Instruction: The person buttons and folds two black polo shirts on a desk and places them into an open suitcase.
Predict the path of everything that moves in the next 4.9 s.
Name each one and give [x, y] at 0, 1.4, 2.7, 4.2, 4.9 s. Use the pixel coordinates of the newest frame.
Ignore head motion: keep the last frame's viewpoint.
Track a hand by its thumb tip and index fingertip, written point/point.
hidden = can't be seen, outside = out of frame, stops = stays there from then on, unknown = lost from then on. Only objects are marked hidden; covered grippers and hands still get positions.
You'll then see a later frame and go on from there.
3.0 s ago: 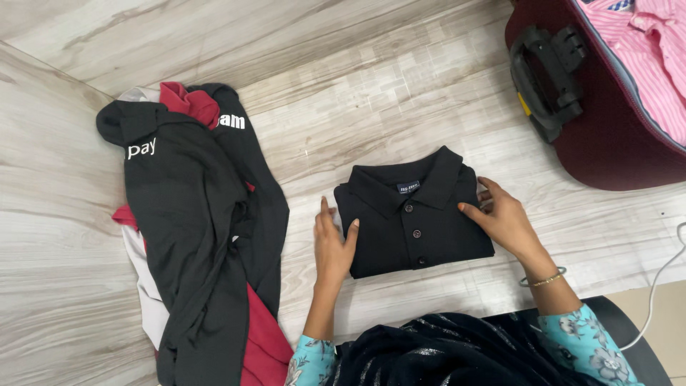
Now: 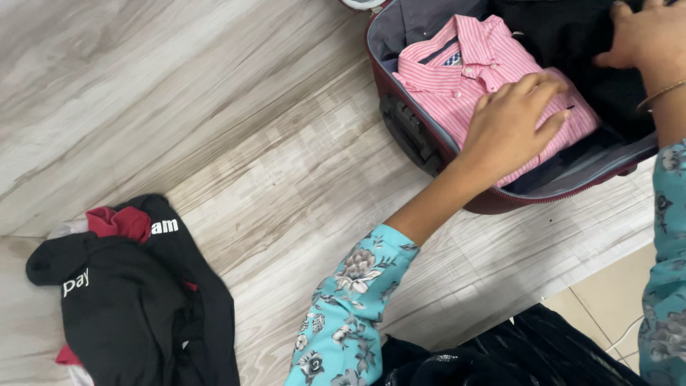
black Amazon Pay polo shirt: [123, 311] [98, 383] [250, 234] [243, 265] [304, 296]
left hand: [563, 121]/[561, 89] [151, 323]/[139, 320] [161, 285]/[176, 260] [201, 339]/[214, 332] [306, 302]/[299, 270]
right hand: [581, 74]/[625, 1] [271, 265]/[264, 235] [246, 147]/[238, 115] [315, 242]/[312, 241] [377, 211]/[384, 183]

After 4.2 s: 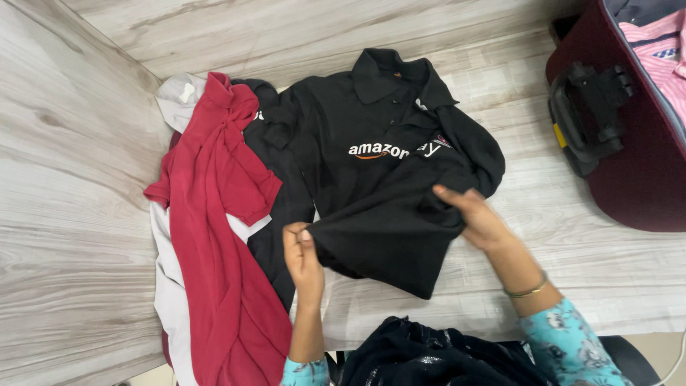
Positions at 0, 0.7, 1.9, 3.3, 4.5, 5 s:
black Amazon Pay polo shirt: [386, 177] [425, 232] [427, 228] [447, 232] [434, 214] [433, 214]
left hand: [303, 232]/[311, 231] [418, 239]/[415, 208] [382, 199]/[367, 170] [414, 163]/[404, 163] [405, 148]/[404, 151] [402, 148]/[402, 151]
right hand: [440, 188]/[428, 188] [517, 185]/[534, 160] [434, 194]/[438, 156] [464, 164]/[465, 156] [419, 150]/[425, 135] [415, 153]/[415, 143]

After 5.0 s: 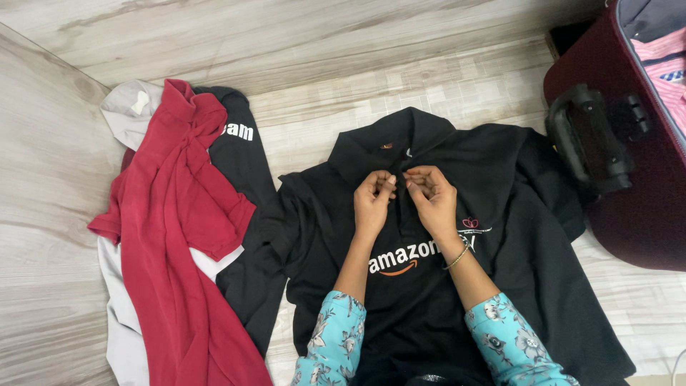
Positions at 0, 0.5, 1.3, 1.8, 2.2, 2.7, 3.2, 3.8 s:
black Amazon Pay polo shirt: [429, 252] [425, 254] [425, 254] [429, 248] [428, 238] [426, 242] [428, 244] [431, 237]
left hand: [394, 176]/[394, 178] [407, 184]/[398, 180] [399, 180]/[398, 181] [394, 187]/[379, 159] [389, 158]/[387, 136] [381, 153]/[383, 133] [378, 160]/[378, 144] [394, 177]/[390, 172]
right hand: [410, 183]/[410, 172] [405, 186]/[406, 178] [400, 191]/[400, 174] [411, 187]/[417, 163] [412, 164]/[419, 139] [385, 183]/[403, 176] [407, 179]/[407, 175] [407, 176]/[406, 170]

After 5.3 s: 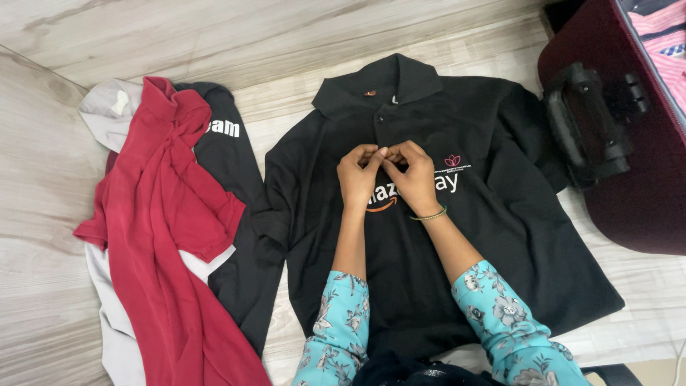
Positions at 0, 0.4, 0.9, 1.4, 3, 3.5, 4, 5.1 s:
black Amazon Pay polo shirt: [420, 214] [420, 216] [418, 217] [424, 218] [427, 288] [683, 115] [623, 131] [322, 216]
left hand: [383, 148]/[378, 147] [379, 148]/[377, 147] [382, 150]/[376, 144] [379, 149]/[346, 129] [323, 203]/[315, 180] outside outside [371, 242]/[353, 212]
right hand: [384, 160]/[387, 156] [385, 156]/[389, 153] [394, 153]/[394, 142] [385, 162]/[401, 131] [534, 176]/[530, 169] unknown

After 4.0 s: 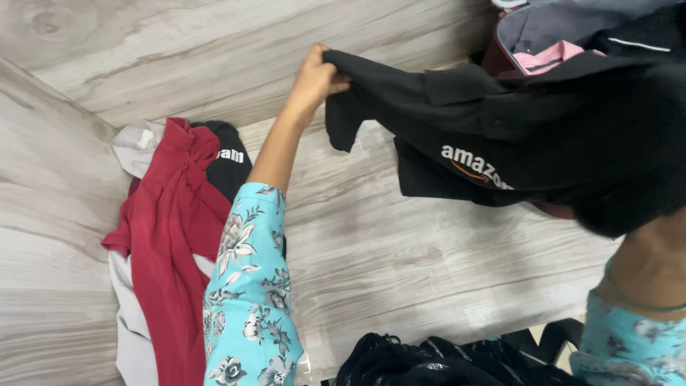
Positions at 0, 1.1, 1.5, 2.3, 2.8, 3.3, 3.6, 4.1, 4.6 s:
black Amazon Pay polo shirt: [504, 134] [306, 221] [316, 223] [335, 223] [334, 223] [336, 217] [341, 218] [360, 230] [362, 230]
left hand: [327, 62]/[332, 50] [346, 240]/[331, 217] [345, 239]/[333, 219] [344, 249]/[334, 230] [333, 244]/[329, 234] [331, 236]/[323, 220] [323, 228]/[306, 209] [346, 268]/[346, 254] [311, 188]/[298, 166]

